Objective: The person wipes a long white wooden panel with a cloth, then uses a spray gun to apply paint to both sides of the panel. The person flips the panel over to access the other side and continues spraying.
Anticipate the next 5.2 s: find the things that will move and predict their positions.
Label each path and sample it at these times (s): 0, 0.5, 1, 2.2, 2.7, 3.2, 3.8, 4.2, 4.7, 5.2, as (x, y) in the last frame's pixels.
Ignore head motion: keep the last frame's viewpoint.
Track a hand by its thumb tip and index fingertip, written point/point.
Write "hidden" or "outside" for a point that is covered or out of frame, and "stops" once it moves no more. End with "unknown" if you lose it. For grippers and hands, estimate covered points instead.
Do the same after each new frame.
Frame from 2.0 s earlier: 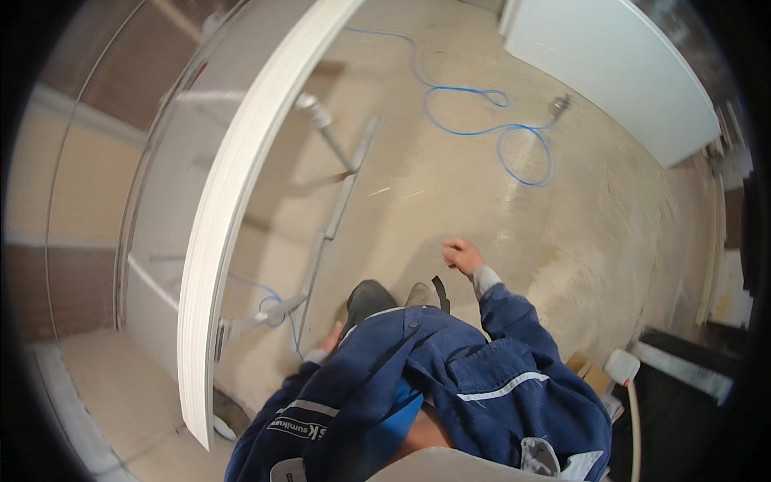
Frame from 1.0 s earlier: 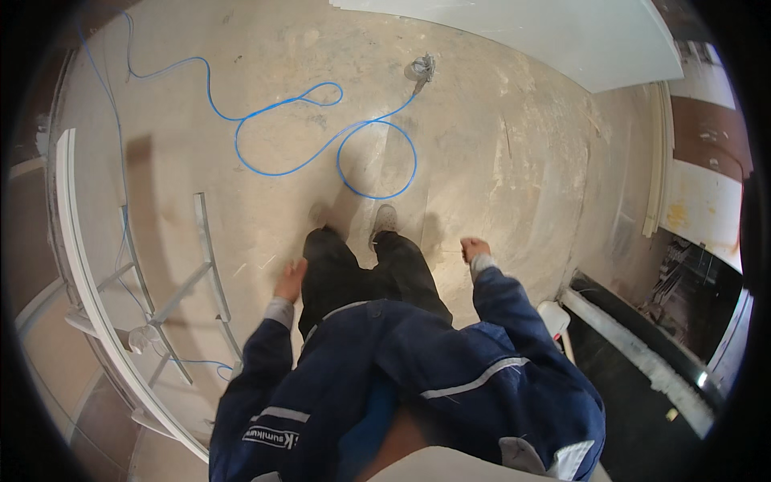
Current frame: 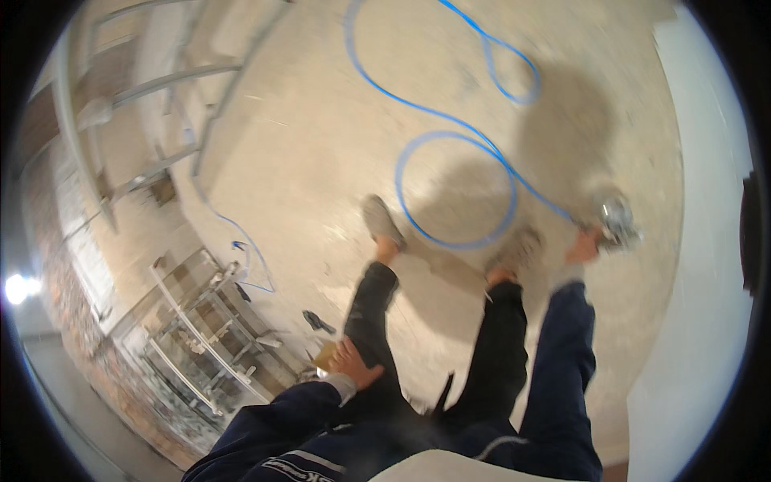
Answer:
silver paint spray gun with cup: (613, 222) (520, 221) (59, 302) hidden hidden hidden hidden hidden hidden hidden
blue spray gun air hose: (494, 149) (321, 176) (228, 267) (288, 181) (288, 177) (292, 170) (147, 383) (132, 345) (126, 330) hidden
left hand: (380, 368)/(342, 338) (381, 315)/(356, 265) (317, 403)/(334, 389) (238, 345)/(239, 341) (238, 333)/(241, 328) (238, 331)/(242, 327) (64, 344)/(65, 338) unknown
right hand: (589, 224)/(600, 224) (518, 253)/(521, 243) unknown

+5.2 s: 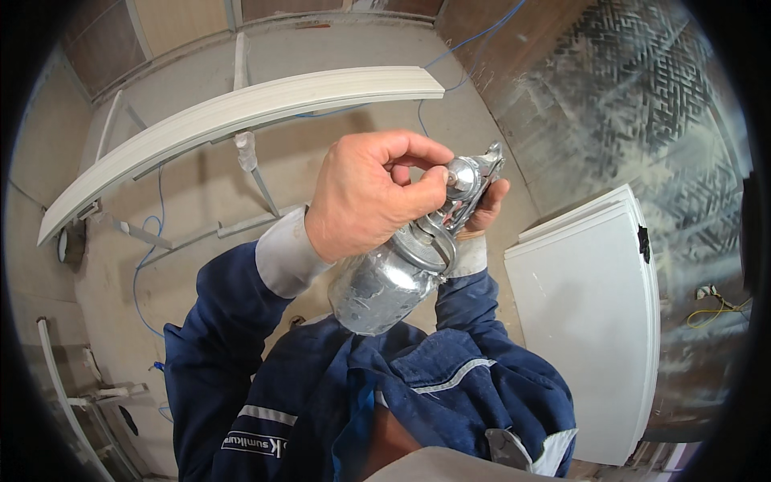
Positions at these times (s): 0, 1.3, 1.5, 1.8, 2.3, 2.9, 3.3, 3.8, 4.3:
silver paint spray gun with cup: (419, 243) (400, 243) (402, 242) (400, 248) (407, 242) (405, 232) (398, 242) (403, 237) (370, 228)
blue spray gun air hose: hidden (400, 320) (399, 316) (396, 320) hidden hidden hidden hidden (386, 299)
left hand: (437, 180)/(436, 163) (393, 173)/(402, 160) (401, 166)/(407, 155) (402, 162)/(405, 156) (391, 142)/(402, 137) (440, 168)/(476, 143) (432, 174)/(469, 149) (423, 182)/(468, 149) (368, 164)/(410, 132)
right hand: (513, 185)/(461, 155) (523, 194)/(449, 183) (525, 203)/(459, 180) (527, 207)/(465, 171) (518, 192)/(464, 155) (500, 175)/(441, 140) (490, 178)/(436, 148) (493, 182)/(443, 157) (479, 185)/(421, 155)

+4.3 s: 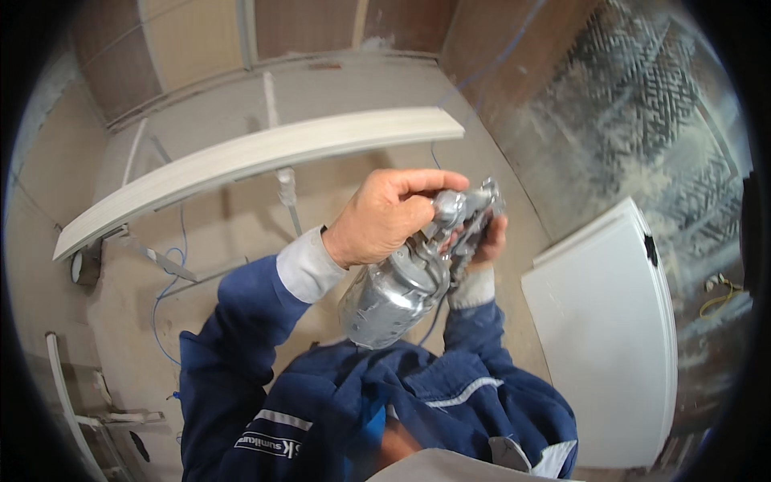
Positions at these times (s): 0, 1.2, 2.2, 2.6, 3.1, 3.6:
silver paint spray gun with cup: (422, 259) (360, 123) (461, 223) (450, 268) (442, 264) (437, 255)
blue spray gun air hose: (432, 323) (274, 265) (448, 303) (445, 306) (440, 311) (436, 316)
left hand: (427, 204)/(456, 175) (361, 299)/(338, 279) (361, 205)/(365, 189) (486, 220)/(494, 183) (481, 214)/(489, 186) (456, 202)/(461, 183)
right hand: (508, 217)/(457, 193) (388, 150)/(405, 117) (537, 206)/(499, 185) (512, 213)/(475, 189) (498, 198)/(461, 182) (497, 213)/(462, 200)

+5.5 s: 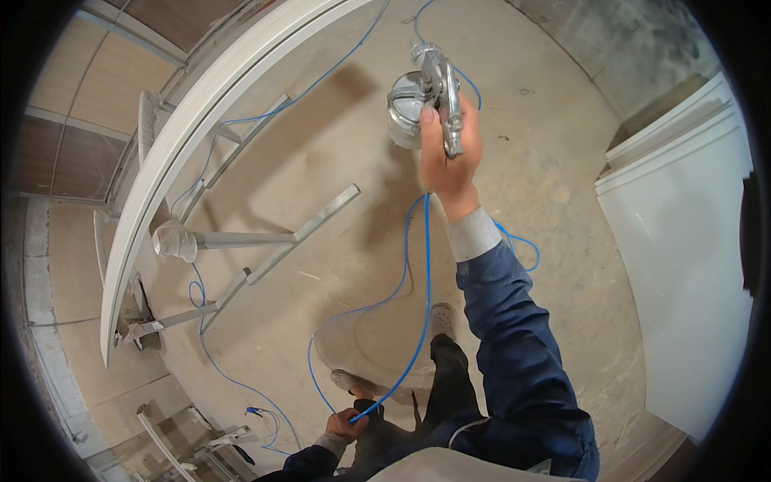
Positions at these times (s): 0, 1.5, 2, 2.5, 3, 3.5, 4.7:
silver paint spray gun with cup: (426, 99) (239, 225) (176, 306) (174, 323) (196, 283) (235, 221) (322, 136)
blue spray gun air hose: (425, 337) (405, 363) (368, 387) (363, 395) (377, 384) (408, 361) (434, 344)
left hand: (367, 419)/(360, 420) (349, 438)/(345, 438) (330, 445)/(329, 444) (331, 449)/(331, 448) (340, 442)/(339, 440) (357, 432)/(353, 428) (360, 418)/(357, 413)
right hand: (425, 113)/(442, 95) (249, 249)/(250, 232) (191, 325)/(179, 311) (185, 340)/(177, 325) (206, 303)/(200, 290) (242, 241)/(242, 224) (320, 152)/(336, 130)

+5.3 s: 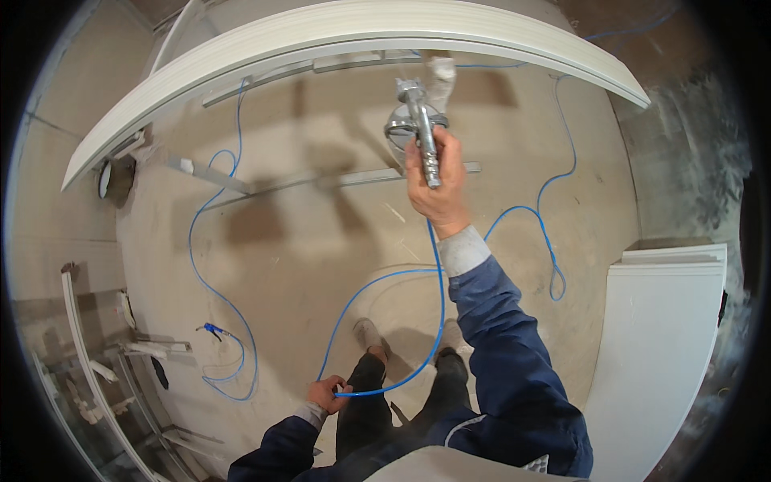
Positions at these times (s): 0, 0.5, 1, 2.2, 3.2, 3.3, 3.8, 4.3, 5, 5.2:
silver paint spray gun with cup: (417, 127) (277, 168) (372, 135) (136, 193) (258, 157) (272, 157) (211, 171) (138, 193) (94, 207) (87, 210)
blue spray gun air hose: (435, 347) (409, 358) (398, 341) (295, 335) (323, 345) (330, 347) (304, 338) (270, 334) (218, 312) (207, 306)
left hand: (352, 391)/(344, 389) (343, 407)/(336, 407) (325, 394)/(320, 394) (251, 396)/(249, 399) (253, 386)/(250, 387) (254, 385)/(250, 386) (237, 374)/(234, 375) (220, 378)/(217, 380) (192, 373)/(192, 375) (187, 368)/(188, 370)
right hand: (405, 149)/(429, 128) (289, 191)/(299, 156) (363, 150)/(389, 136) (137, 203)/(139, 188) (248, 169)/(274, 154) (262, 167)/(288, 155) (209, 187)/(221, 174) (141, 205)/(140, 194) (98, 215)/(94, 206) (91, 216)/(86, 208)

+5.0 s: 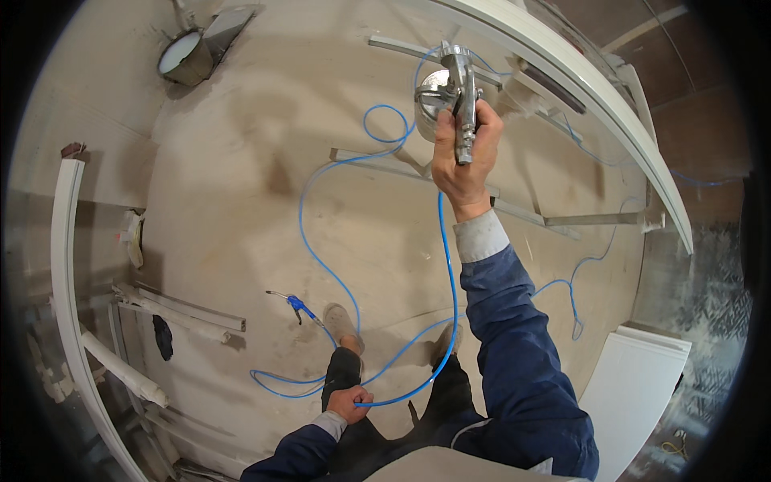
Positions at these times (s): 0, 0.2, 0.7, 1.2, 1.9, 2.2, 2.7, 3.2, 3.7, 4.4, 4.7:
silver paint spray gun with cup: (451, 98) (384, 70) (230, 55) (161, 81) (216, 46) (292, 43) (467, 87) (587, 160) (643, 218) (676, 319) (659, 363)
blue spray gun air hose: (455, 323) (443, 314) (405, 285) (383, 271) (387, 274) (415, 290) (462, 325) (496, 343) (525, 350) (567, 369) (546, 406)
left hand: (372, 398)/(364, 400) (361, 392)/(355, 394) (343, 385)/(336, 388) (335, 380)/(329, 383) (338, 379)/(332, 382) (352, 385)/(345, 388) (380, 397)/(370, 401) (408, 402)/(398, 405) (449, 403)/(438, 404) (508, 400)/(502, 397) (499, 393)/(499, 387)
right hand: (438, 117)/(468, 101) (376, 91)/(403, 69) (230, 73)/(237, 46) (166, 85)/(163, 53) (220, 58)/(212, 22) (293, 62)/(293, 17) (453, 103)/(488, 70) (570, 170)/(604, 153) (630, 222)/(654, 215) (679, 320)/(688, 319) (664, 365)/(670, 363)

